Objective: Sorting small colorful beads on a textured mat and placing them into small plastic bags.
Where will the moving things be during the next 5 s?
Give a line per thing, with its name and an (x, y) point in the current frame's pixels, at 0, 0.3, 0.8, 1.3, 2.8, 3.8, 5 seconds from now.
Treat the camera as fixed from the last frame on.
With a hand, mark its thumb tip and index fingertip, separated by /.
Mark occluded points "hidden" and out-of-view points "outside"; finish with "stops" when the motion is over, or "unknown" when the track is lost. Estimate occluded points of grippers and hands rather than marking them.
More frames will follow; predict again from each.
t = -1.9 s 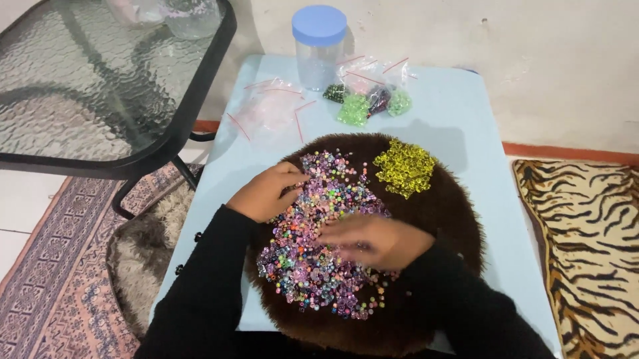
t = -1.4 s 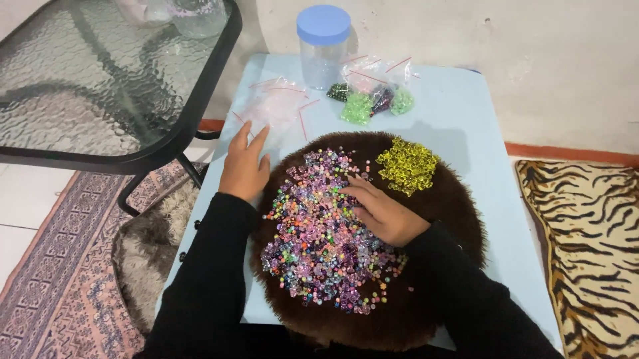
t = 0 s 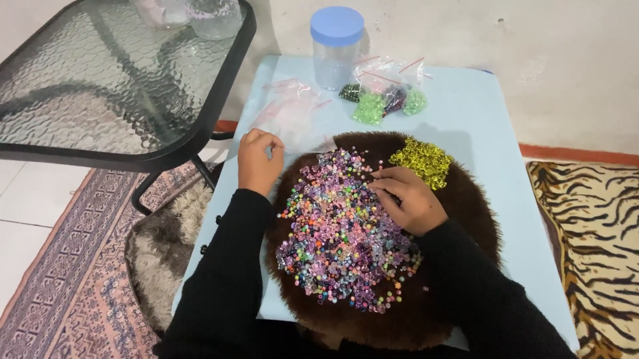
small clear zip bag: (298, 132) (300, 130) (295, 140) (285, 139) (290, 134) (280, 136) (370, 163)
small clear zip bag: hidden hidden hidden hidden (294, 147) (285, 149) (277, 162)
left hand: (275, 148)/(281, 149) (272, 140)/(283, 139) (266, 131)/(278, 120) (258, 127)/(263, 117) (268, 128)/(257, 116) (245, 131)/(254, 121) (378, 212)/(381, 168)
right hand: (378, 192)/(371, 186) (379, 192)/(372, 186) (328, 205)/(321, 195) (370, 180)/(357, 168) (364, 189)/(357, 183) (375, 192)/(357, 190) (390, 173)/(390, 172)

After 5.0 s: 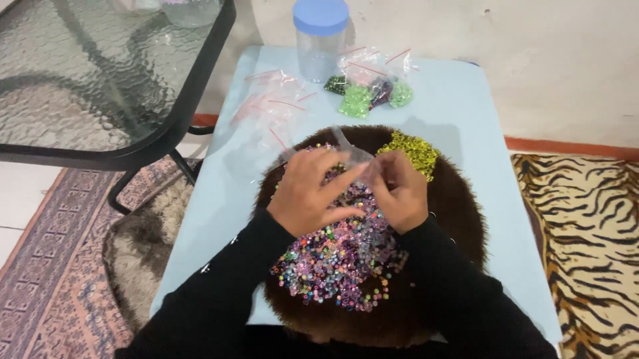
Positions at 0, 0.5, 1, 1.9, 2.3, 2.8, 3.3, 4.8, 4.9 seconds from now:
small clear zip bag: (354, 160) (409, 148) (397, 156) (371, 133) (402, 99) (394, 129) (420, 158) (428, 160) (429, 160)
yellow beads: (412, 155) (412, 155) (412, 155) (398, 156) (407, 155) (400, 169) (461, 141) (452, 154) (445, 154)
left hand: (364, 210)/(366, 165) (400, 159)/(411, 134) (400, 171)/(405, 140) (377, 137)/(367, 122) (422, 114)/(411, 80) (400, 138)/(405, 101) (418, 167)/(430, 137) (433, 168)/(434, 138) (437, 166)/(438, 138)
right hand: (376, 169)/(376, 169) (419, 146)/(437, 145) (391, 164)/(395, 150) (383, 165)/(389, 150) (376, 163)/(386, 152) (397, 159)/(398, 153) (483, 120)/(472, 122) (490, 132)/(469, 145) (484, 125)/(468, 137)

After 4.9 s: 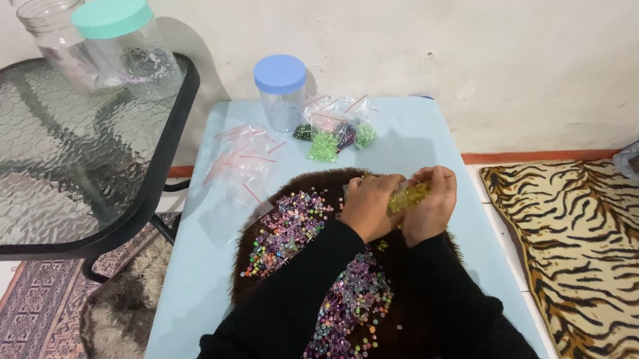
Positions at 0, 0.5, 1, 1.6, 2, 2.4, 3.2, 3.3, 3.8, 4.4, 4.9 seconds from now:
small clear zip bag: (397, 199) (399, 199) (404, 208) (337, 164) (349, 170) (356, 175) (404, 209) (406, 211) (402, 203) (393, 197) (362, 196)
yellow beads: (409, 196) (406, 197) (401, 211) (343, 188) (351, 195) (356, 204) (441, 194) (439, 196) (410, 201) (389, 201) (360, 206)
left hand: (405, 205)/(402, 178) (405, 204)/(403, 180) (415, 215)/(414, 187) (347, 149)/(329, 132) (363, 156)/(350, 137) (374, 168)/(361, 146) (401, 221)/(414, 188) (406, 223)/(414, 188) (407, 214)/(405, 184) (404, 206)/(400, 176) (379, 175)/(367, 161)
right hand: (440, 166)/(427, 178) (454, 174)/(431, 168) (455, 161)/(443, 158) (349, 210)/(341, 197) (351, 220)/(345, 198) (361, 208)/(366, 200) (468, 161)/(457, 175) (471, 166)/(462, 177) (428, 168)/(423, 180) (431, 174)/(399, 151) (371, 200)/(367, 188)

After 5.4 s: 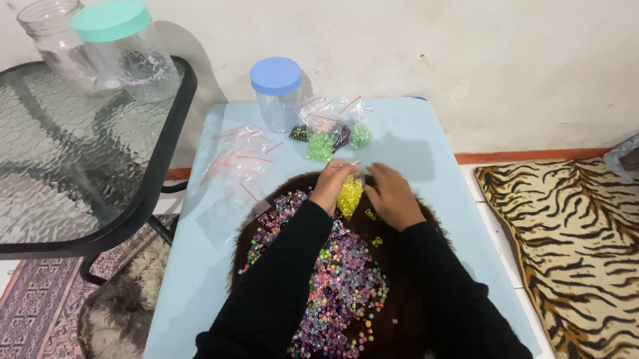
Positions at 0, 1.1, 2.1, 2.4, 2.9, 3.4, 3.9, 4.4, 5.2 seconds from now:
left hand: (361, 164)/(350, 160) (362, 163)/(345, 163) (362, 166)/(348, 164) (364, 167)/(349, 164) (364, 166)/(347, 163) (364, 165)/(346, 162) (369, 175)/(361, 174) (367, 181)/(360, 181) (371, 181)/(363, 184)
right hand: (364, 186)/(366, 171) (375, 186)/(386, 177) (400, 164)/(394, 172) (410, 186)/(386, 166) (419, 194)/(415, 188) (418, 189)/(414, 185) (408, 224)/(415, 208) (362, 222)/(373, 191) (369, 238)/(379, 229)

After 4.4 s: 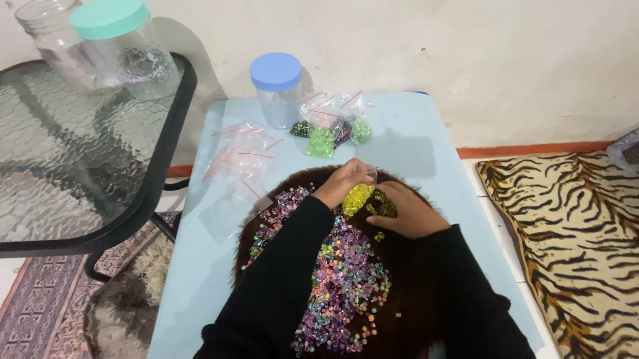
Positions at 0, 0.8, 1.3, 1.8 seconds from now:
small clear zip bag: (359, 193) (362, 195) (362, 196) (384, 190)
yellow beads: (357, 198) (360, 199) (360, 201) (376, 195)
left hand: (370, 177)/(363, 178) (374, 177)/(366, 180) (375, 178)/(368, 178) (395, 204)/(391, 180)
right hand: (365, 218)/(376, 187) (371, 234)/(381, 225) (395, 246)/(399, 241) (444, 154)/(436, 175)

